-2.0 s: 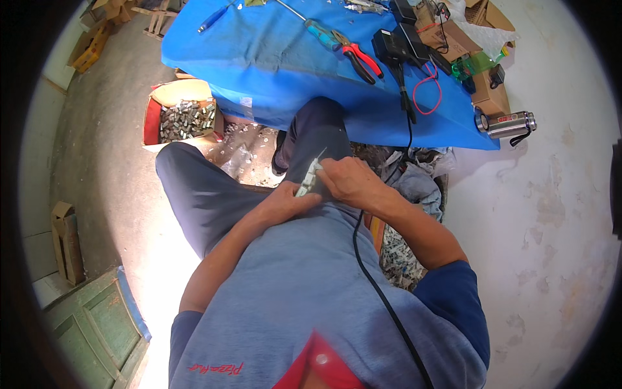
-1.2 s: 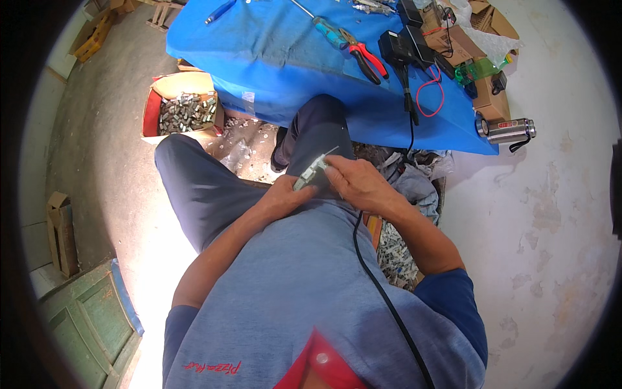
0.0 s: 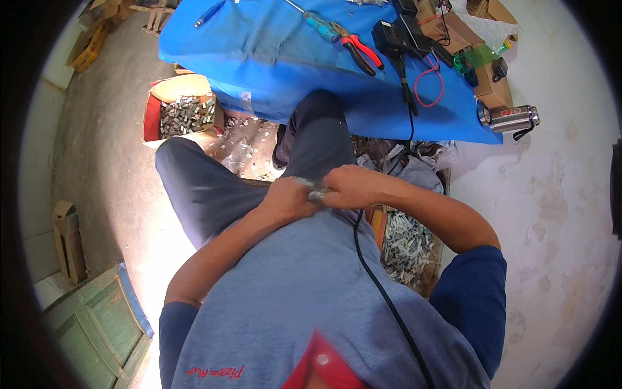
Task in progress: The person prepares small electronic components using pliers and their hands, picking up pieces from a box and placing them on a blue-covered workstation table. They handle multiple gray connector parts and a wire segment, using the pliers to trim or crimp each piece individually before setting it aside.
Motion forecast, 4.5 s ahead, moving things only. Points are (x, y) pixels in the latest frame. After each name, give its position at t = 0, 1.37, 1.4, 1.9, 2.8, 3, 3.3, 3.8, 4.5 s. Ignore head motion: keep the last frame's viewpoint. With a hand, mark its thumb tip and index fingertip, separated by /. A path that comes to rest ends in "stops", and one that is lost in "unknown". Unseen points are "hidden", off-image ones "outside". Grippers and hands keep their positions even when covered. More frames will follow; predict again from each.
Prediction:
gray plastic strip: (303, 183) (307, 170) (309, 169) (331, 174) (313, 172) (320, 179) (315, 186) (314, 174) (320, 177)
left hand: (322, 203)/(316, 196) (321, 196)/(314, 193) (321, 194)/(313, 192) (332, 201)/(321, 202) (321, 200)/(312, 199) (334, 205)/(326, 199) (339, 207)/(329, 201) (337, 187)/(322, 205) (337, 184)/(320, 210)
right hand: (328, 199)/(336, 197) (320, 185)/(316, 171) (320, 181)/(315, 165) (325, 180)/(323, 166) (307, 182)/(315, 179) (323, 198)/(334, 191) (331, 205)/(337, 198) (335, 188)/(340, 177) (338, 192)/(339, 185)

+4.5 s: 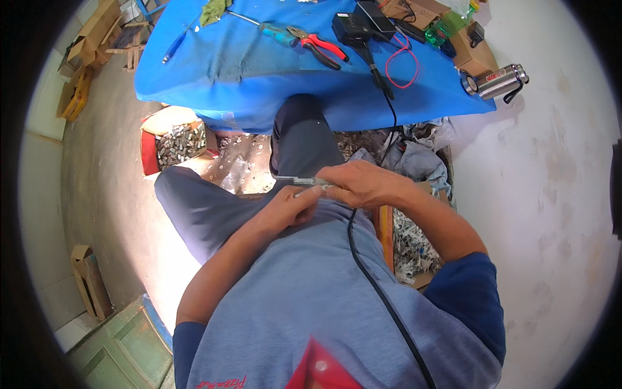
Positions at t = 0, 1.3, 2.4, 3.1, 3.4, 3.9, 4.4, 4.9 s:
gray metal connector part: (305, 191) (289, 178) (303, 190) (307, 192) (309, 190) (302, 184) (299, 170) (299, 174)
gray plastic strip: (304, 181) (300, 164) (312, 175) (310, 177) (304, 179) (294, 172) (295, 155) (292, 160)
left hand: (319, 185)/(309, 213) (303, 168)/(298, 195) (322, 191)/(311, 209) (322, 199)/(308, 198) (310, 186)/(306, 207) (294, 174)/(295, 200) (290, 159)/(292, 185) (287, 163)/(288, 188)
right hand: (324, 192)/(325, 185) (312, 182)/(317, 177) (327, 197)/(328, 184) (322, 192)/(324, 187) (319, 196)/(320, 186) (310, 189)/(316, 179) (304, 178)/(312, 168) (308, 182)/(309, 171)

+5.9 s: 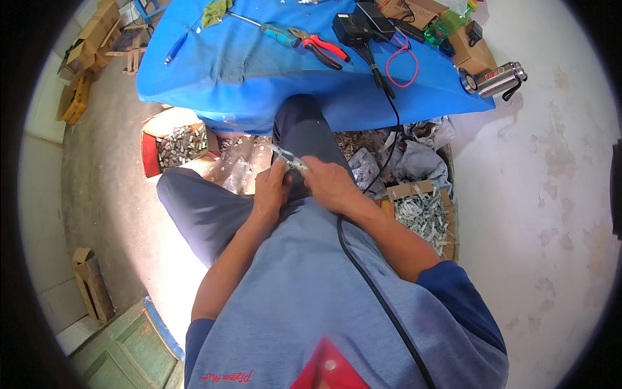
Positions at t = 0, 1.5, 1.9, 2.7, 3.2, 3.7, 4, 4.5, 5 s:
gray metal connector part: (294, 165) (291, 182) (305, 190) (309, 188) (313, 187) (311, 188) (310, 190) (306, 190) (304, 186)
gray plastic strip: (286, 155) (288, 164) (297, 178) (282, 169) (309, 157) (306, 155) (313, 158) (306, 153) (306, 147)
left hand: (279, 158)/(285, 180) (299, 186)/(298, 191) (318, 196)/(312, 203) (320, 188)/(318, 189) (321, 192)/(318, 199) (323, 194)/(320, 201) (321, 196)/(317, 203) (321, 196)/(318, 204) (323, 182)/(317, 202)
right hand: (304, 173)/(306, 169) (304, 178)/(304, 175) (321, 190)/(324, 188) (295, 178)/(304, 175) (323, 185)/(332, 190) (303, 168)/(312, 191) (309, 169)/(307, 189) (303, 166)/(298, 186) (303, 157)/(295, 180)

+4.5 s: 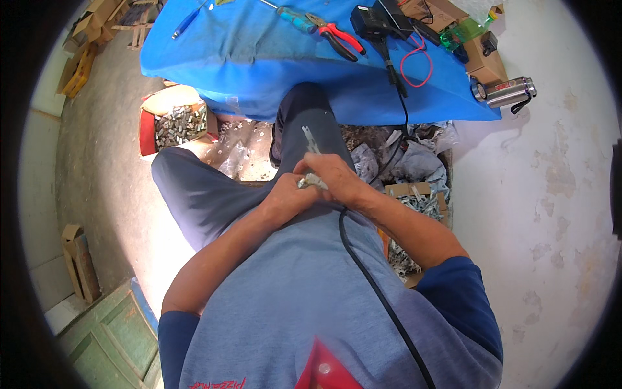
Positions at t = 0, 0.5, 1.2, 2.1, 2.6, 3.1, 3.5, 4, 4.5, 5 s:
red and black pliers: (335, 35) (335, 35) (335, 35) (335, 35) (333, 33) (380, 122) (352, 171) (340, 176) (340, 177) (347, 182)
gray metal connector part: (308, 181) (306, 177) (299, 168) (299, 175) (289, 175) (291, 174) (296, 175) (300, 178) (301, 179) (305, 181)
gray plastic strip: (312, 143) (313, 137) (372, 175) hidden hidden hidden hidden hidden hidden hidden
left hand: (323, 189)/(320, 196) (326, 175)/(318, 195) (323, 163)/(306, 189) (323, 180)/(306, 192) (314, 175)/(299, 193) (314, 173)/(301, 191) (316, 174)/(307, 191) (321, 180)/(326, 181) (321, 183)/(324, 185) (320, 185)/(317, 188)
right hand: (308, 156)/(299, 177) (309, 146)/(298, 170) (377, 154)/(366, 162) (334, 120)/(338, 109) (331, 47)/(348, 38) (403, 142)/(365, 130) (370, 195)/(348, 160) (368, 190)/(341, 160) (366, 191)/(346, 163) (367, 196)/(352, 170)

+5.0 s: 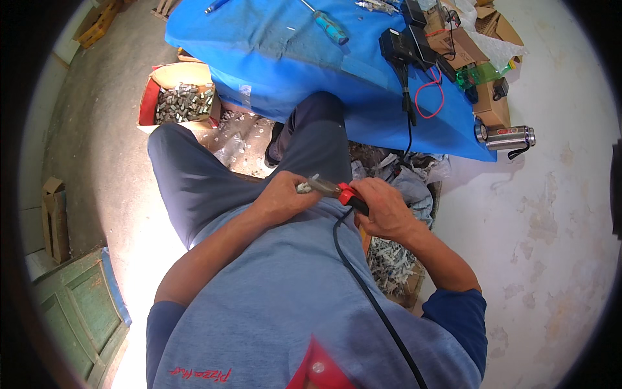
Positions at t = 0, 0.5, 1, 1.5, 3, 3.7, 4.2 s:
red and black pliers: (346, 195) (348, 215) (364, 251) (391, 174) (322, 195) stops
gray metal connector part: (304, 187) (307, 202) (311, 233) (300, 194) (289, 174) stops
left hand: (319, 193)/(314, 196) (316, 205)/(315, 202) (322, 230)/(310, 234) (320, 192)/(303, 206) (293, 179)/(290, 177) (301, 174)/(289, 180) (304, 174)/(291, 178)
right hand: (361, 212)/(352, 185) (359, 232)/(343, 217) (375, 267)/(356, 270) (393, 201)/(378, 175) (348, 213)/(324, 208) (352, 221)/(323, 207) (346, 221)/(330, 216)

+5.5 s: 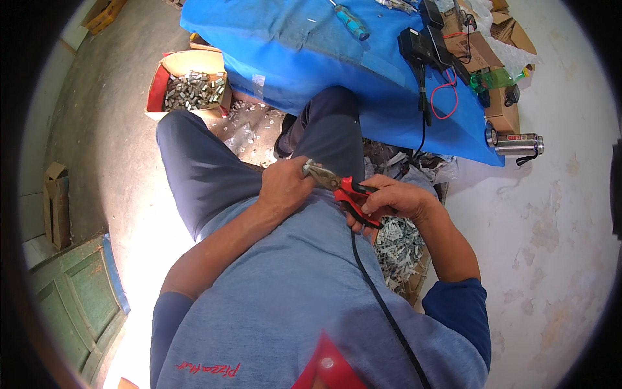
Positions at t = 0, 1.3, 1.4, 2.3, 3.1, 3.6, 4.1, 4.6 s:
red and black pliers: (347, 192) (343, 177) (347, 187) (317, 157) (312, 157) (313, 155) (310, 155) (307, 155)
gray metal connector part: (307, 168) (305, 174) (302, 171) (310, 181) stops
left hand: (317, 170)/(306, 171) (321, 175)/(306, 184) (320, 172)/(305, 181) (316, 185)/(314, 179) (317, 188)/(319, 178) stops
right hand: (366, 209)/(345, 207) (359, 205)/(334, 183) (366, 213)/(341, 192) (319, 181)/(318, 148) (319, 183)/(313, 149) (322, 180)/(314, 149) stops

